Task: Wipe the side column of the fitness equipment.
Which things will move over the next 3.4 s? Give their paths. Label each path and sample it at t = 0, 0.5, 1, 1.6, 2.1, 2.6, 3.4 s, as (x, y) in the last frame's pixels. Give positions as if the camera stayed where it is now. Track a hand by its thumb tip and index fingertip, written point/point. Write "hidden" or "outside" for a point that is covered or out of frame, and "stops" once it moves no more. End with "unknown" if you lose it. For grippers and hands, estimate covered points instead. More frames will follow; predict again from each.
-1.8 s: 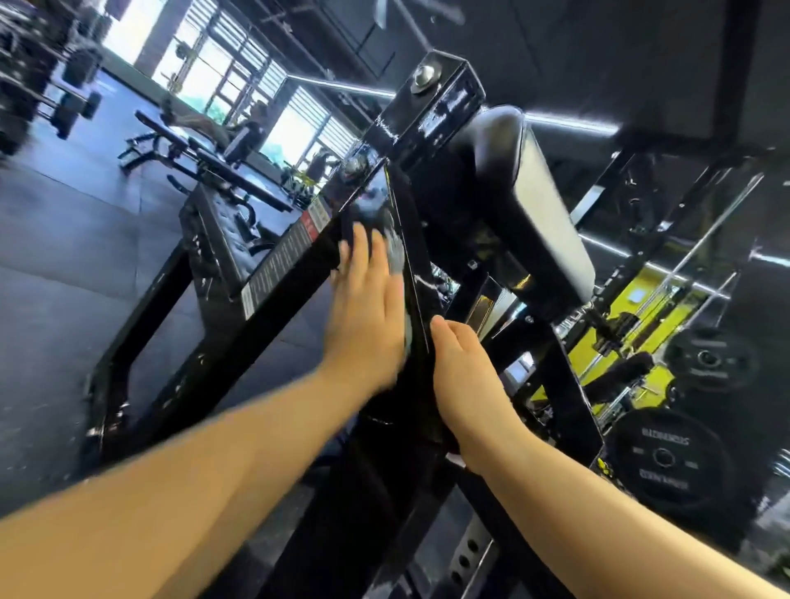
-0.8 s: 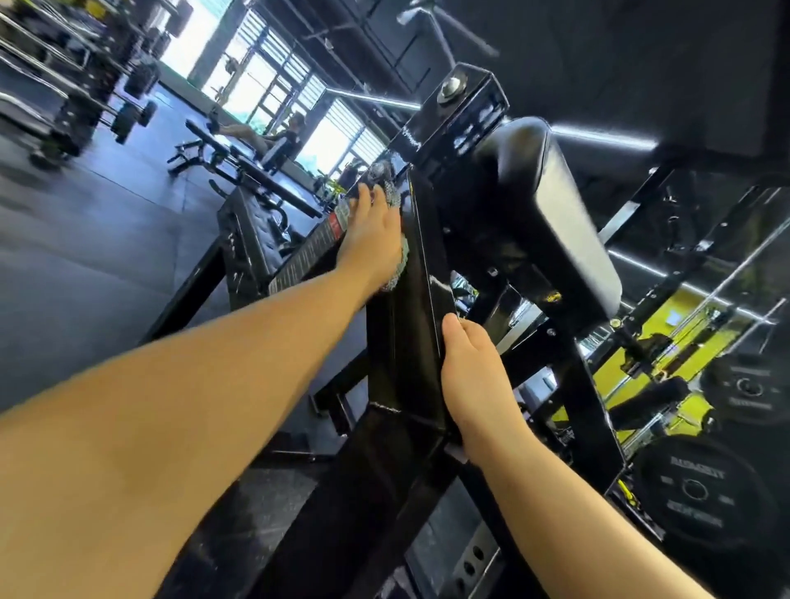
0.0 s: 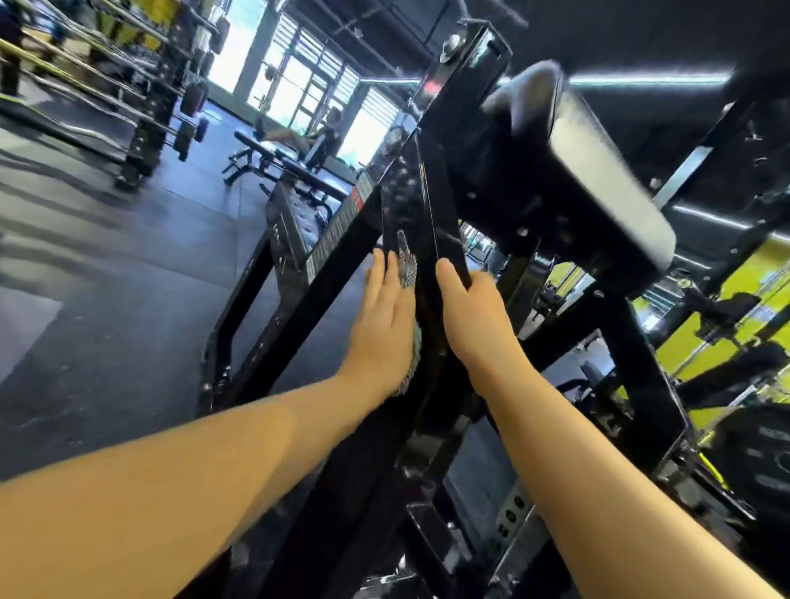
teal-gray cleaning cloth: (406, 309) (409, 264) (399, 235) (412, 177) (447, 208) (430, 172) (449, 315)
left hand: (404, 283)/(389, 241) (414, 234)/(405, 200) (403, 217)/(389, 196) (413, 169)/(409, 133) (430, 222)/(449, 176) (423, 176)/(431, 142) (436, 325)/(467, 283)
right hand: (439, 257)/(439, 295) (446, 276)/(442, 294) (441, 275)/(447, 300) (461, 268)/(440, 282) (476, 276)/(455, 284) (475, 271)/(459, 293) (498, 380)/(451, 373)

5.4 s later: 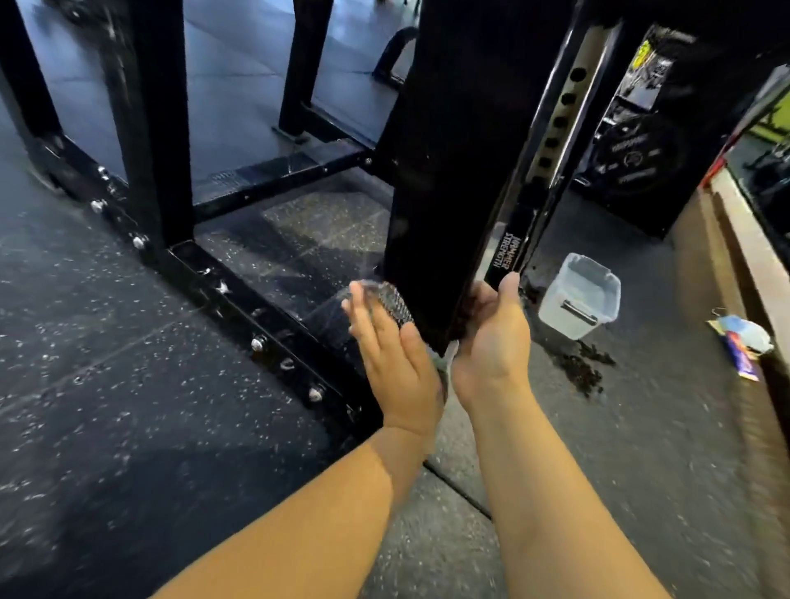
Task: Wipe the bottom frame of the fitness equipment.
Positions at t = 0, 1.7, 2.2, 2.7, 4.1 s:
teal-gray cleaning cloth: (395, 315) (393, 397) (392, 425) (392, 448) (351, 411)
left hand: (397, 319)/(360, 286) (371, 381)/(368, 386) unknown
right hand: (500, 272)/(447, 289) (413, 399)/(422, 401) unknown

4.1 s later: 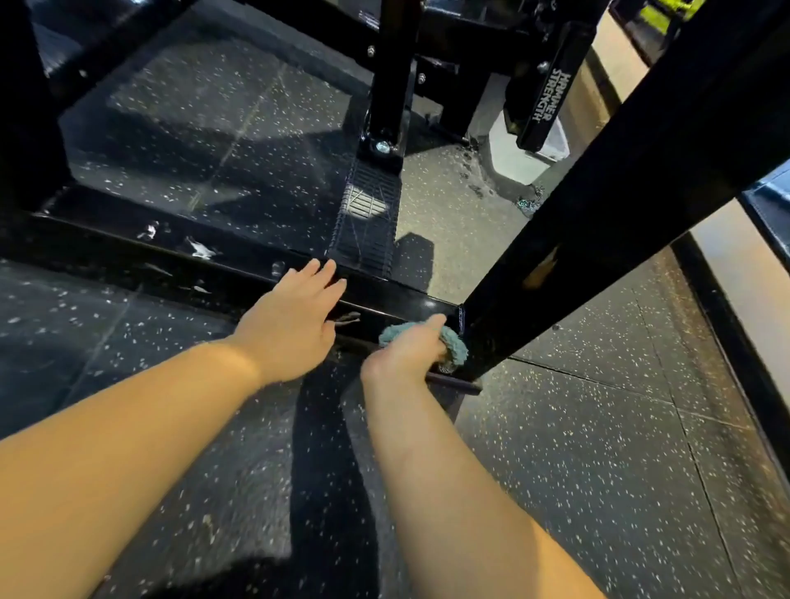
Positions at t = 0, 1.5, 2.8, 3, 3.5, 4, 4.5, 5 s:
teal-gray cleaning cloth: (423, 340) (354, 287) (159, 245) (201, 257) (303, 288) (222, 278) (242, 286) (263, 293)
left hand: (338, 311)/(347, 262) (326, 308)/(341, 253) (59, 226)/(94, 182) (12, 250)/(59, 213) (99, 294)/(91, 238) (83, 292)/(84, 237) (72, 283)/(85, 243) (102, 279)/(83, 217)
right hand: (443, 305)/(438, 329) (353, 289)/(358, 265) (123, 270)/(174, 195) (67, 264)/(72, 181) (252, 310)/(331, 244) (209, 324)/(221, 228) (91, 286)/(87, 178) (229, 336)/(269, 233)

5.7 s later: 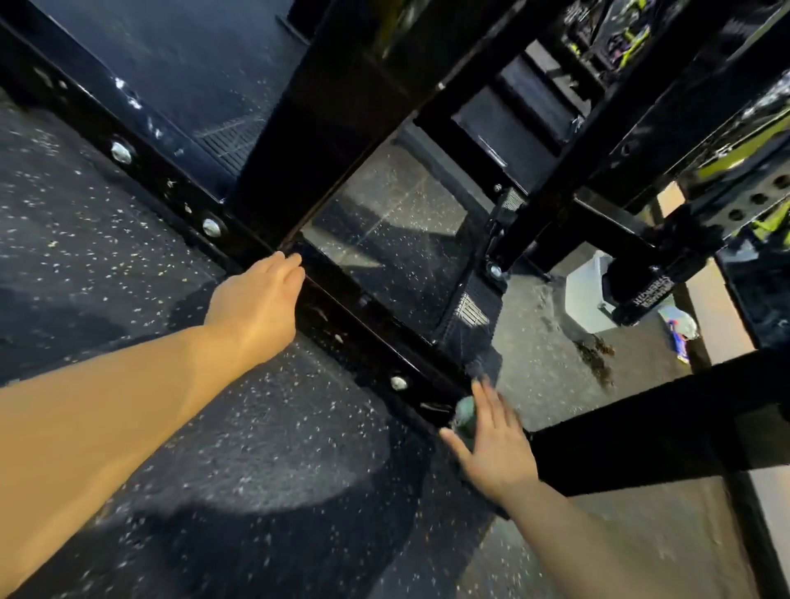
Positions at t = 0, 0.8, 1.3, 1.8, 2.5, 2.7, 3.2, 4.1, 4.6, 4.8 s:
teal-gray cleaning cloth: (467, 414) (468, 415) (361, 341) (422, 361) (343, 324) (329, 310) (383, 358) (374, 339) (395, 372) (354, 336)
left hand: (283, 291)/(302, 249) (375, 353)/(383, 306) (353, 334)/(375, 300) (289, 289)/(322, 252) (243, 270)/(275, 257) (222, 265)/(255, 250) (225, 266)/(250, 240) (222, 265)/(245, 242) (247, 294)/(283, 266) (272, 298)/(310, 253)
right hand: (440, 422)/(474, 373) (465, 421)/(472, 396) (349, 347)/(381, 294) (406, 350)/(431, 349) (319, 336)/(363, 280) (307, 317)/(345, 254) (363, 356)/(405, 297) (345, 363)/(386, 302) (377, 395)/(408, 325) (335, 344)/(376, 285)

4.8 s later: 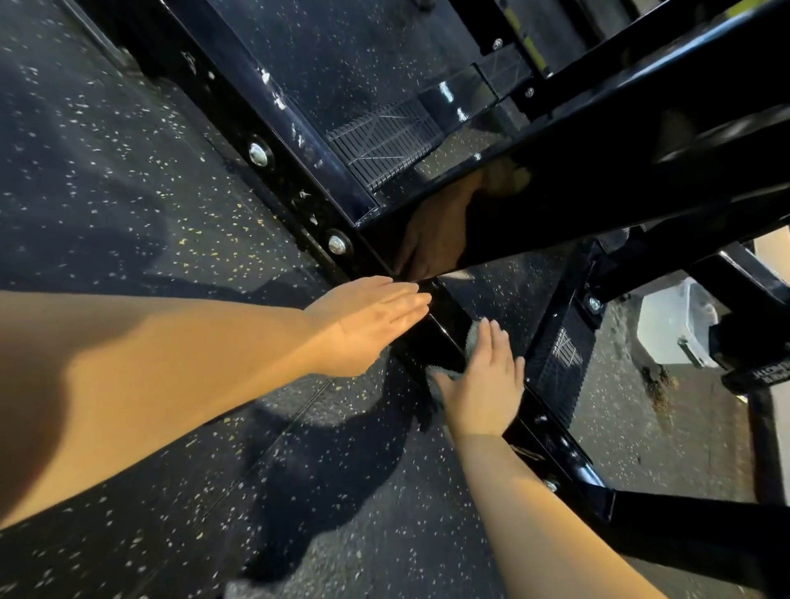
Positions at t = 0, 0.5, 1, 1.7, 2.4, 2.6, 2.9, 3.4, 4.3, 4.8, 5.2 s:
teal-gray cleaning cloth: (452, 371) (487, 414) (457, 373) (515, 429) (531, 457) (553, 475) (518, 434) (526, 441) (511, 428) (614, 486) (549, 440)
left hand: (392, 337)/(436, 295) (395, 345)/(436, 299) (411, 348)/(418, 307) (463, 414)/(487, 343) (455, 410)/(491, 351) (452, 408)/(490, 352) (448, 407)/(492, 349) (450, 411)/(494, 348) stops
right hand: (430, 374)/(482, 322) (465, 422)/(517, 371) (438, 369)/(475, 309) (494, 427)/(542, 374) (514, 457)/(555, 404) (531, 468)/(577, 425) (503, 438)/(541, 381) (505, 443)/(548, 392) (488, 423)/(527, 362) (632, 444)/(647, 433) (544, 465)/(542, 425)

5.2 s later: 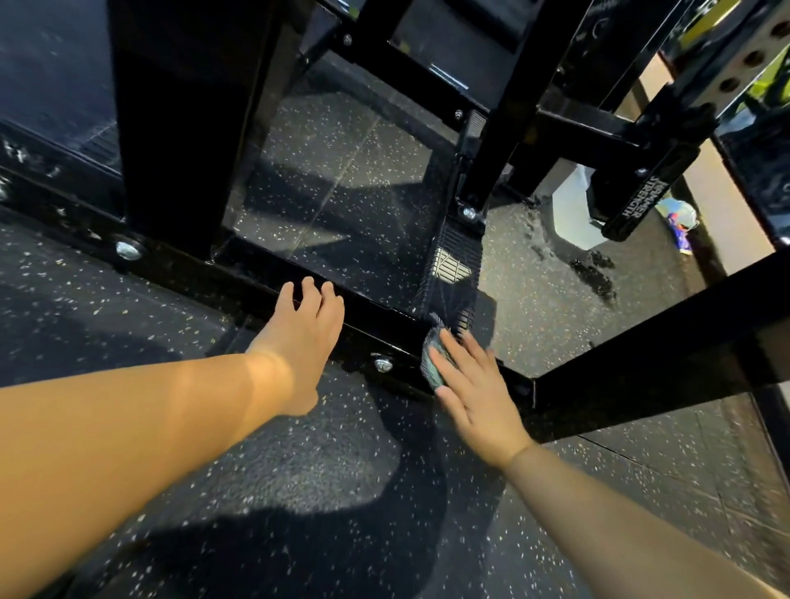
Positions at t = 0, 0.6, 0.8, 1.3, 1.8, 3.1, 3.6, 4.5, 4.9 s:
teal-gray cleaning cloth: (436, 354) (355, 319) (473, 374) (502, 391) (520, 400) (386, 367) (433, 362) (371, 352) (367, 338)
left hand: (323, 373)/(341, 289) (327, 339)/(332, 282) (343, 346)/(333, 287) (401, 383)/(403, 305) (396, 388)/(404, 308) (417, 306)/(399, 299) (389, 309)/(394, 303) (293, 335)/(304, 275) (283, 316)/(303, 275)
right hand: (434, 381)/(430, 344) (354, 330)/(355, 301) (472, 377)/(474, 357) (527, 378)/(514, 384) (520, 360)/(521, 418) (433, 313)/(401, 350) (418, 328)/(450, 380) (377, 394)/(358, 377) (371, 400)/(341, 357)

